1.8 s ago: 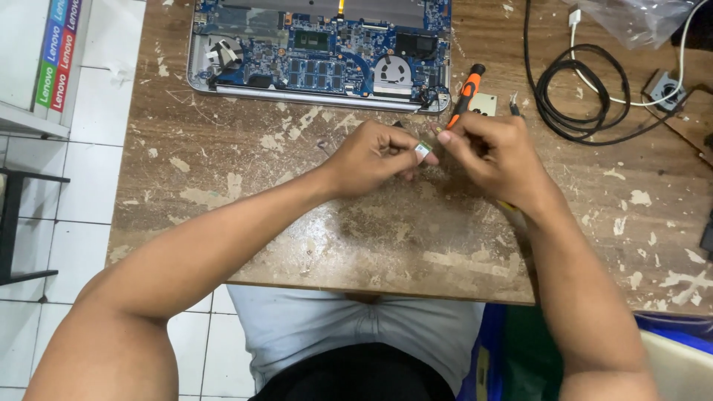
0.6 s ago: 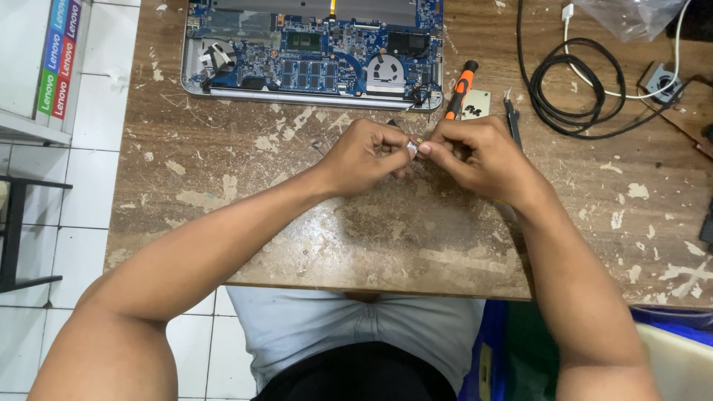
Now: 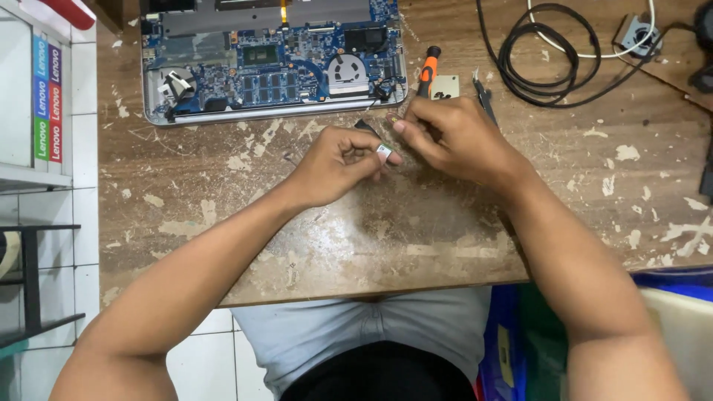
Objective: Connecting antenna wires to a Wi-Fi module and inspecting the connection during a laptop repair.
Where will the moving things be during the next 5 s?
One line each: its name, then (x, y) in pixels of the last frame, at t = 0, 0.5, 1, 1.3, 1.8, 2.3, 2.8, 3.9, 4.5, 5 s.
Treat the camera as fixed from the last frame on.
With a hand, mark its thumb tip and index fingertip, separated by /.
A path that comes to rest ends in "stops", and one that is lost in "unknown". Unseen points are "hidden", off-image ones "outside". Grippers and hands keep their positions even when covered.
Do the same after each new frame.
small Wi-Fi card with white label: (383, 151) (387, 137) (381, 149) (384, 145) (380, 141) (375, 139) (381, 150) (377, 127) (378, 130) (379, 135)
yellow-handled brush: (393, 125) (396, 115) (392, 119) (397, 120) (403, 136) (395, 136) (385, 144) (403, 123) (398, 126) (393, 127)
left hand: (382, 158)/(396, 163) (388, 147)/(391, 166) (380, 157)/(377, 151) (387, 151)/(386, 141) (386, 145)/(383, 141) (386, 146)/(384, 143) (394, 163)/(390, 159) (384, 137)/(388, 133) (384, 139)/(386, 138) (388, 145)/(388, 145)
right hand: (398, 128)/(409, 139) (403, 123)/(414, 128) (404, 122)/(405, 135) (407, 120)/(416, 135) (409, 130)/(429, 154) (398, 133)/(415, 156) (385, 141)/(403, 163) (408, 124)/(421, 144) (404, 127)/(416, 147) (397, 131)/(406, 149)

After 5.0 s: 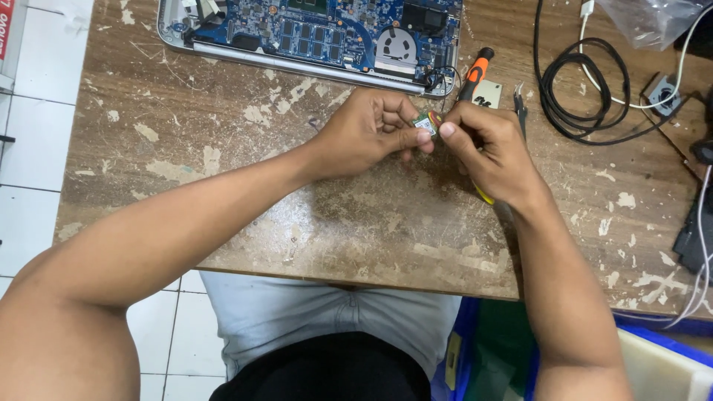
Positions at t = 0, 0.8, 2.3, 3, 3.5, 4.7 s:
small Wi-Fi card with white label: (424, 125) (430, 136) (423, 132) (424, 133) (432, 139) (433, 125)
yellow-handled brush: (435, 120) (456, 105) (434, 127) (435, 127) (457, 102) (446, 117)
left hand: (432, 138)/(429, 138) (430, 150)/(429, 154) (418, 138)/(426, 154) (422, 138)/(428, 153) (427, 146)/(434, 159) (432, 141)/(443, 116)
right hand: (439, 126)/(440, 146) (465, 107)/(460, 132) (439, 136)/(448, 147) (437, 134)/(444, 151) (457, 113)/(464, 125) (453, 122)/(454, 138)

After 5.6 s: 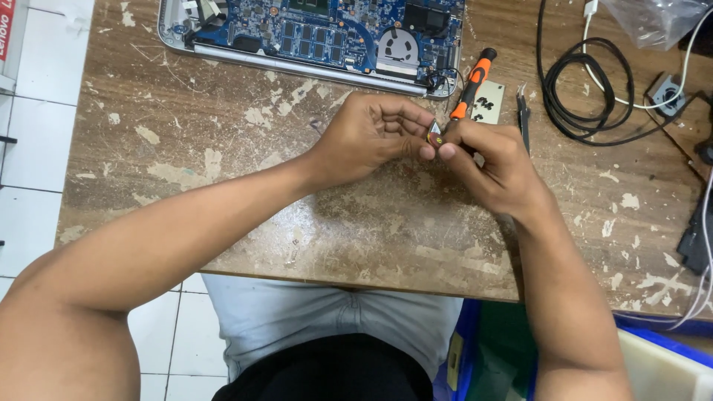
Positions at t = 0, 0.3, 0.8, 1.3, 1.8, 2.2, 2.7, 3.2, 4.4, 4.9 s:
yellow-handled brush: (436, 140) (442, 131) (443, 123) (440, 123) (441, 123) (443, 121) (445, 121) (442, 120) stops
right hand: (439, 144)/(447, 163) (443, 136)/(450, 154) (447, 128)/(454, 146) (450, 127)/(446, 144) (453, 125)/(448, 151) (458, 122)/(445, 150) (460, 120)/(445, 151) (453, 122)/(450, 144) (449, 122)/(448, 141) (446, 124)/(442, 141)

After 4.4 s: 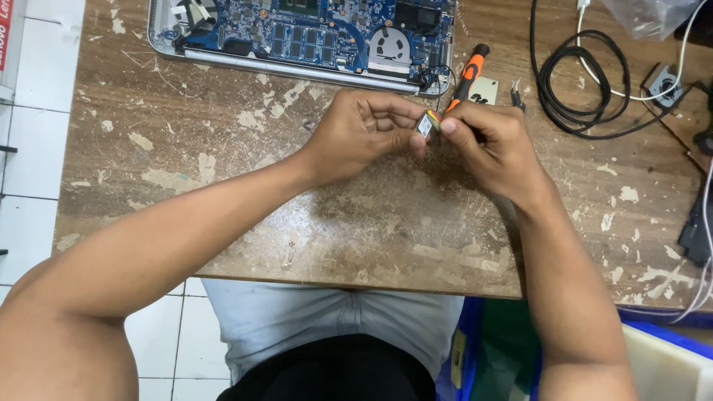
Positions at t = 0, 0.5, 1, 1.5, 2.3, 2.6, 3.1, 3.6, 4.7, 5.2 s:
yellow-handled brush: (433, 117) (432, 119) (434, 118) (433, 120) (435, 117) (434, 119) (431, 122) (425, 133) (432, 117) (426, 130)
right hand: (442, 121)/(442, 140) (439, 123)/(436, 140) (440, 123)/(436, 138) (439, 123)/(437, 139) (443, 119)/(438, 137) (443, 123)/(439, 142) (442, 123)/(434, 140) (430, 134)/(426, 149) (435, 120)/(438, 135) (430, 134)/(428, 152)

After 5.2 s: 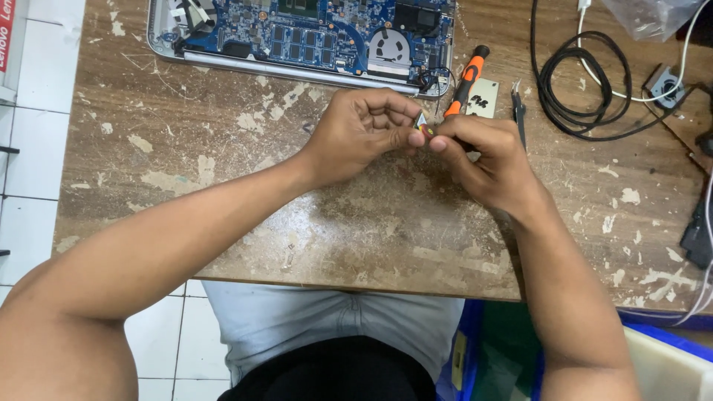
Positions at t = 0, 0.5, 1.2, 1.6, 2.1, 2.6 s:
small Wi-Fi card with white label: (420, 121) (427, 135) (429, 143) (422, 113) (418, 112) (420, 126)
yellow-handled brush: (426, 131) (425, 142) (433, 122) (435, 115) (423, 128) (452, 110)
left hand: (422, 136)/(425, 113) (428, 156)/(433, 130) (427, 159)/(432, 135) (422, 129)/(428, 100) (416, 124)/(425, 104) (428, 148)/(417, 124)
right hand: (430, 135)/(428, 154) (437, 140)/(432, 156) (442, 128)/(440, 131) (438, 124)/(436, 139) (425, 133)/(421, 156) (458, 121)/(452, 132)

